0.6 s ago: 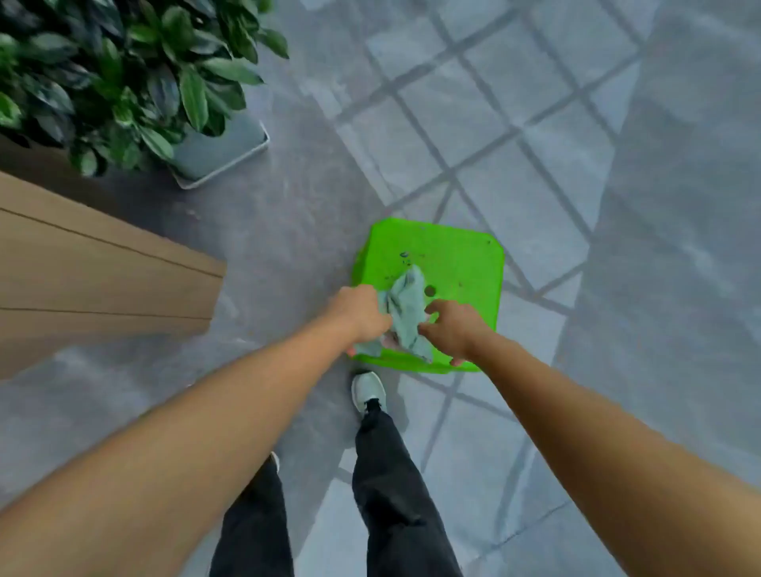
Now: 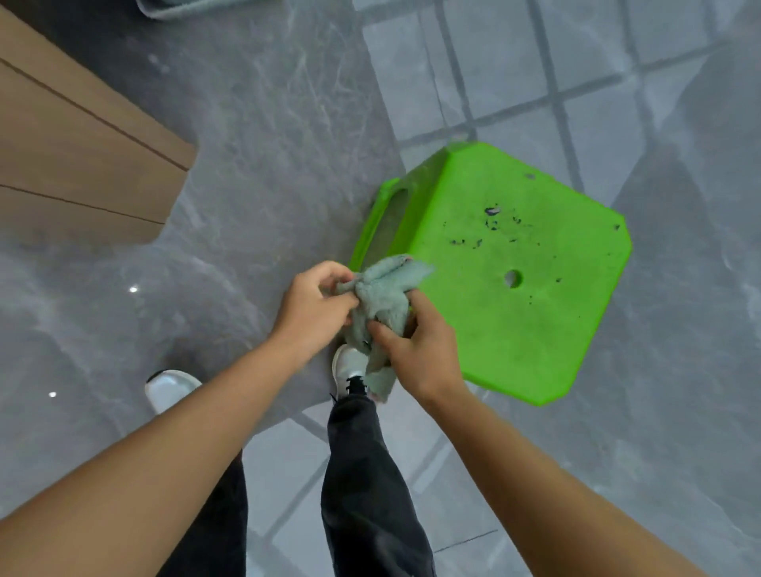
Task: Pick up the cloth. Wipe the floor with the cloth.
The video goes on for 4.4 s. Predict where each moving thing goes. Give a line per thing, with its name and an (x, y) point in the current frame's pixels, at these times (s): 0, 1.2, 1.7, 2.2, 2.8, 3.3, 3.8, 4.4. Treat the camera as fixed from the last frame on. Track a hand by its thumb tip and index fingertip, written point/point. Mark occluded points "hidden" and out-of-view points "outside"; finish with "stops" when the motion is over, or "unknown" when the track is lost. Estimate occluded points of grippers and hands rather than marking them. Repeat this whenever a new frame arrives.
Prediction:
green and pink cleaning cloth: (384, 307) (183, 235) (216, 176) (184, 246) (205, 198) (155, 260) (114, 258) (102, 251)
left hand: (356, 300)/(360, 288) (163, 280)/(132, 280) (165, 282)/(131, 279) (165, 281)/(125, 277) (175, 284)/(136, 280) (164, 283)/(127, 278) (163, 284)/(134, 283) (162, 284)/(140, 284)
right hand: (371, 327)/(385, 313) (175, 238)/(190, 190) (188, 182)/(214, 134) (165, 264)/(180, 200) (177, 212)/(202, 150) (155, 288)/(150, 246) (104, 287)/(92, 256) (108, 283)/(82, 260)

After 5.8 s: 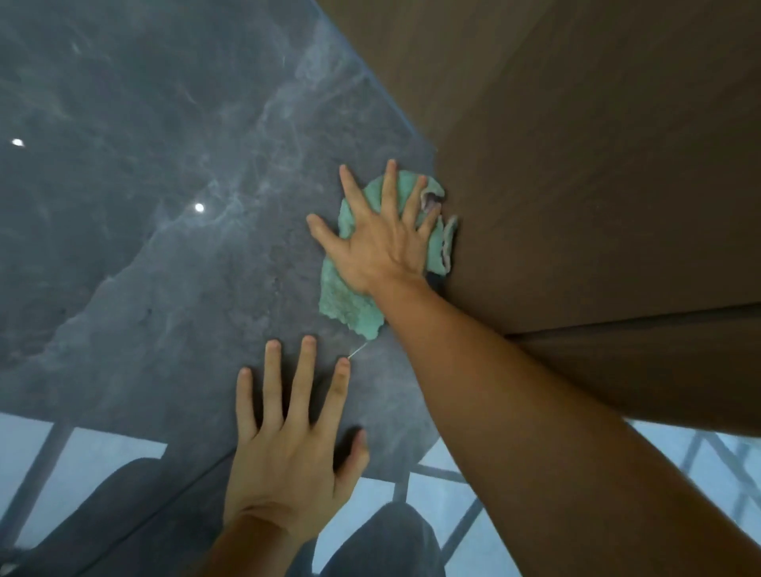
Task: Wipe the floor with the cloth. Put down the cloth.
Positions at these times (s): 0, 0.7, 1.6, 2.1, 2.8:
green and pink cleaning cloth: (380, 247) (414, 419) outside hidden hidden
left hand: (354, 442)/(333, 369) (319, 430)/(324, 389) outside/(469, 561) unknown
right hand: (312, 218)/(350, 168) (332, 417)/(362, 345) outside unknown

